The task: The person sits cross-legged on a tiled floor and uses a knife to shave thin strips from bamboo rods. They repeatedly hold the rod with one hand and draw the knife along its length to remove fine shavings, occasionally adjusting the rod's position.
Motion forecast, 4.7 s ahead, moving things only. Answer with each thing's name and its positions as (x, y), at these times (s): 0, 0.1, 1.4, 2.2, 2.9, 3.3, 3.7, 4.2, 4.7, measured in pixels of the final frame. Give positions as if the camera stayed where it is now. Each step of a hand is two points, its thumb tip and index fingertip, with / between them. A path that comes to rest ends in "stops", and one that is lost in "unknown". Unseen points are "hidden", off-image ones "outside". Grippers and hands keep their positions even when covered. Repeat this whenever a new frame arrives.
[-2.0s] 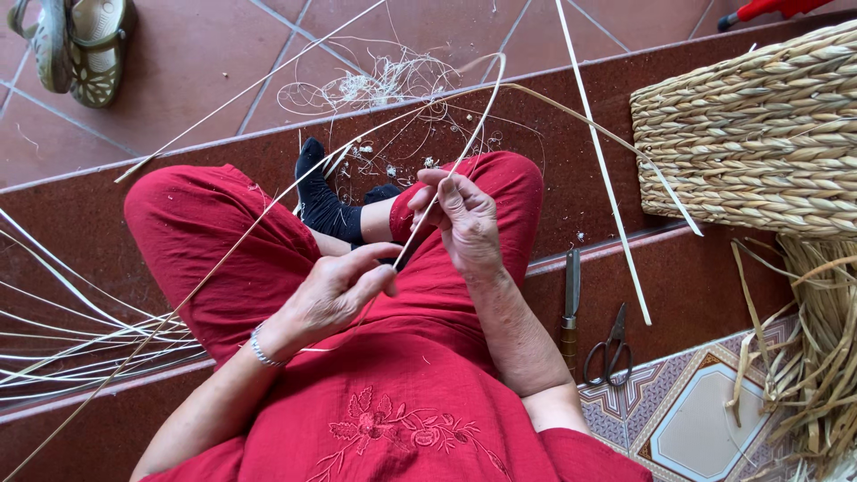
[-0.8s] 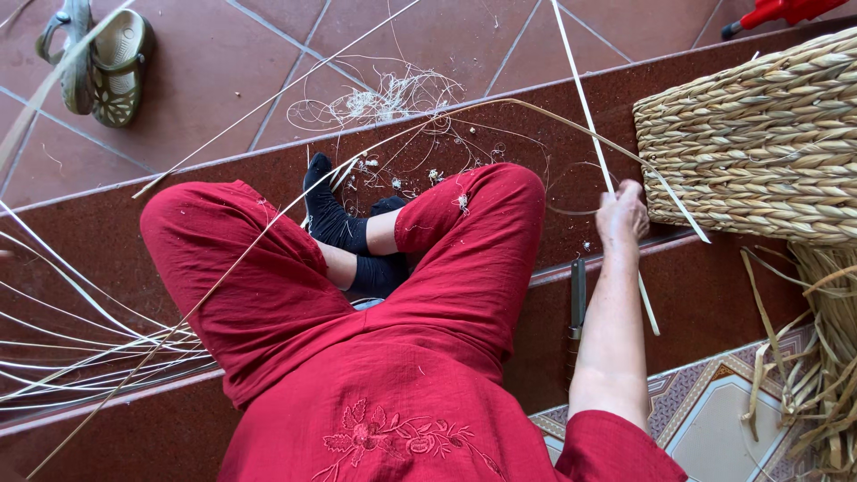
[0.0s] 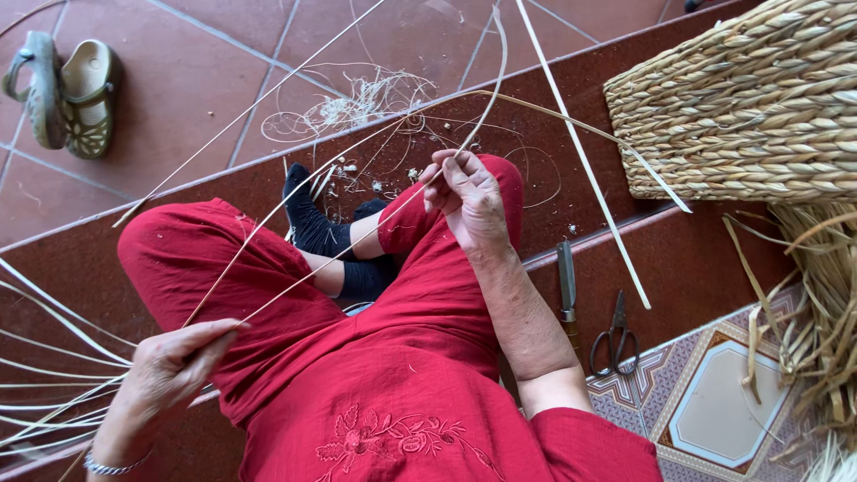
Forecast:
thin bamboo strip: (355, 245) (353, 244) (361, 218) (350, 252) (368, 241) (352, 272) (347, 274) (342, 289) (327, 306)
wooden-handled knife: (568, 308) (568, 308) (562, 308) (407, 302) (372, 305) (397, 280) (400, 286) (381, 304) (393, 279)
left hand: (231, 343)/(236, 321) (219, 344)/(223, 320) (337, 254)/(345, 254) (341, 271)/(338, 270) (341, 279)/(339, 274) (337, 294)/(336, 293) (331, 301)/(334, 295) (331, 308)/(335, 303) (309, 330)/(315, 324)
right hand: (453, 159)/(436, 154) (446, 168)/(434, 161) (554, 312)/(570, 305) (415, 279)/(400, 238) (367, 283)/(353, 259) (395, 254)/(384, 234) (398, 260)/(379, 224) (375, 281)/(366, 263) (392, 252)/(385, 234)

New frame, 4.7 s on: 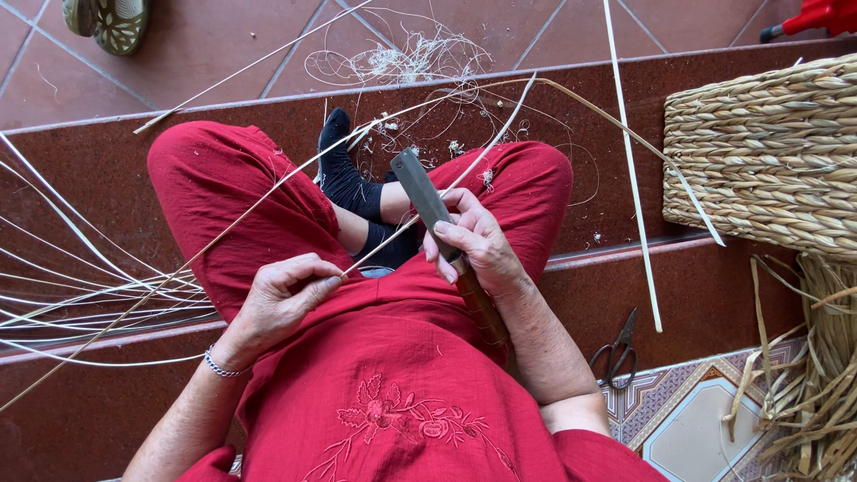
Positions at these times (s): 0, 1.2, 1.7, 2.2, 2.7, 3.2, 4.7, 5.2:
thin bamboo strip: (362, 261) (348, 271) (376, 246) (359, 260) (332, 279) (316, 272) (358, 252) (367, 261)
wooden-handled knife: (453, 249) (456, 239) (420, 265) (442, 244) (472, 225) (548, 191) (496, 206) (494, 211)
left hand: (337, 281)/(344, 276) (323, 293)/(330, 290) (370, 258)/(378, 245) (342, 276)/(350, 270) (310, 296)/(320, 290) (299, 288)/(309, 283) (344, 273)/(355, 254) (363, 225)/(370, 236)
right hand: (441, 220)/(435, 200) (445, 211)/(443, 197) (406, 238)/(402, 222) (432, 216)/(431, 200) (466, 195)/(466, 176) (559, 146)/(554, 132) (503, 174)/(492, 132) (501, 180)/(490, 137)

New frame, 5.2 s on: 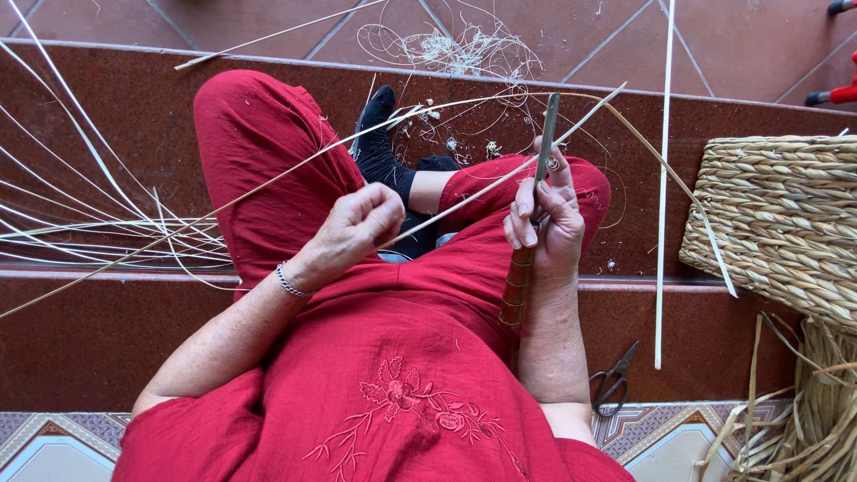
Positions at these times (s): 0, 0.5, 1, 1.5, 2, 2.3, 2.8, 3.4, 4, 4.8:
thin bamboo strip: (395, 240) (406, 207) (375, 241) (402, 239) (383, 234) (373, 230) (397, 228) (401, 231) (391, 236) (386, 237)
wooden-handled knife: (532, 214) (534, 214) (555, 220) (556, 214) (573, 215) (582, 202) (444, 254) (439, 258) (469, 236) (462, 242)
left hand: (397, 203)/(400, 216) (389, 198)/(389, 211) (307, 161)/(322, 179) (390, 229)/(388, 237) (329, 183)/(343, 194) (354, 244)/(366, 245) (379, 241)/(386, 231) (391, 242)/(397, 229) (368, 255)/(375, 245) (370, 250)/(375, 241)
right hand: (546, 185)/(543, 140) (552, 185)/(550, 143) (573, 187)/(576, 144) (578, 187)/(582, 142) (599, 188)/(608, 144) (614, 167)/(616, 125) (437, 229)/(427, 206) (430, 233)/(421, 217) (463, 210)/(459, 195) (454, 209)/(447, 197)

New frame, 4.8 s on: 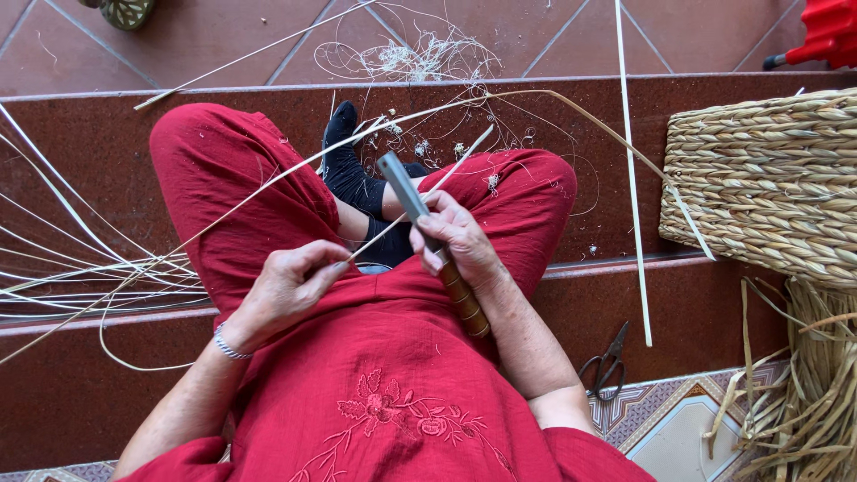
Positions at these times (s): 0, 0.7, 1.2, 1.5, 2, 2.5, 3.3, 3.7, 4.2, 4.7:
thin bamboo strip: (359, 252) (298, 261) (338, 236) (356, 249) (369, 226) (387, 225) (375, 243) (383, 238) (380, 246) (353, 268)
wooden-handled knife: (435, 248) (513, 207) (469, 249) (491, 240) (534, 215) (436, 265) (443, 248) (432, 253) (431, 253) (467, 233)
left hand: (344, 266)/(348, 257) (280, 281)/(282, 264) (297, 268)/(308, 237) (333, 268)/(333, 233) (353, 241)/(352, 231) (378, 228)/(381, 230) (353, 252)/(361, 260) (372, 252)/(378, 251) (365, 260)/(371, 267) (335, 280)/(339, 287)
right hand: (422, 216)/(416, 205) (518, 167)/(508, 150) (466, 220)/(444, 182) (494, 207)/(476, 163) (550, 191)/(544, 144) (425, 237)/(412, 208) (435, 221)/(431, 203) (421, 230)/(419, 213) (425, 228)/(423, 215) (463, 203)/(461, 190)

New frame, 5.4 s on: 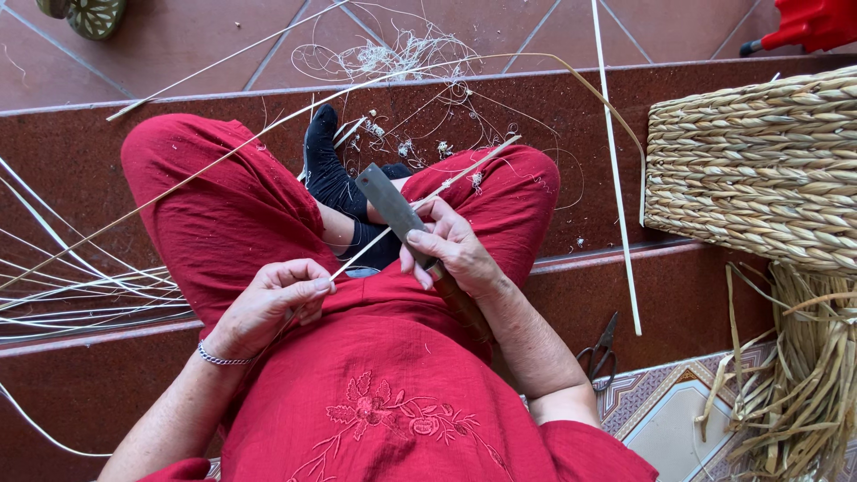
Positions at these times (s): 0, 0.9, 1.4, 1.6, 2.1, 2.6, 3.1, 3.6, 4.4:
thin bamboo strip: (341, 270) (319, 292) (301, 269) (289, 269) (346, 147) (364, 123) (424, 108) (455, 124) (398, 219)
wooden-handled knife: (424, 257) (488, 214) (481, 235) (481, 230) (480, 231) (464, 246) (430, 251) (413, 255) (447, 222)
left hand: (323, 283)/(326, 290) (301, 302)/(305, 310) (279, 284)/(287, 290) (266, 284)/(275, 291) (258, 159)/(252, 148) (383, 135)/(398, 132) (366, 215)/(373, 214) (348, 257)/(357, 256) (323, 296)/(330, 297)
right hand: (416, 229)/(408, 217) (490, 182)/(485, 176) (481, 208)/(471, 155) (480, 197)/(476, 148) (491, 195)/(474, 161) (475, 210)/(459, 174) (421, 218)/(403, 181) (398, 220)/(388, 208) (437, 190)/(434, 176)

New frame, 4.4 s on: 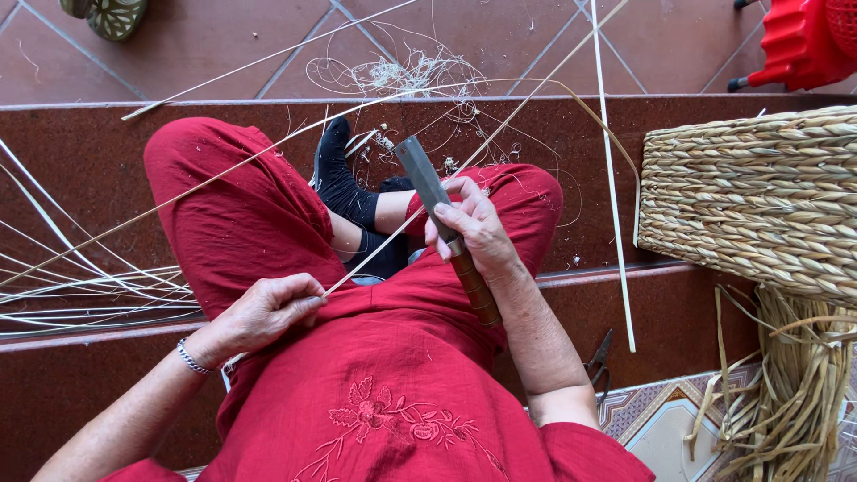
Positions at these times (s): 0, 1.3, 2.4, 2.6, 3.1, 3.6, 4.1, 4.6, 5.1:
thin bamboo strip: (402, 229) (382, 240) (370, 248) (356, 252) (337, 245) (307, 224) (372, 235) (370, 226) (363, 238)
wooden-handled knife: (450, 234) (457, 233) (463, 235) (467, 234) (503, 217) (600, 181) (431, 269) (459, 231) (409, 262)
left hand: (322, 301)/(328, 303) (313, 290)/(321, 289) (321, 284)/(329, 284) (305, 287)/(312, 284) (253, 290)/(260, 279) (234, 275)/(234, 265) (352, 251)/(356, 249) (330, 255)/(340, 248) (339, 257)/(348, 251)
right hand: (443, 203)/(440, 190) (453, 203)/(450, 188) (459, 205)/(456, 191) (466, 204)/(462, 190) (506, 187)/(501, 172) (626, 147)/(626, 137) (423, 241)/(403, 216) (456, 200)/(447, 181) (398, 235)/(389, 225)

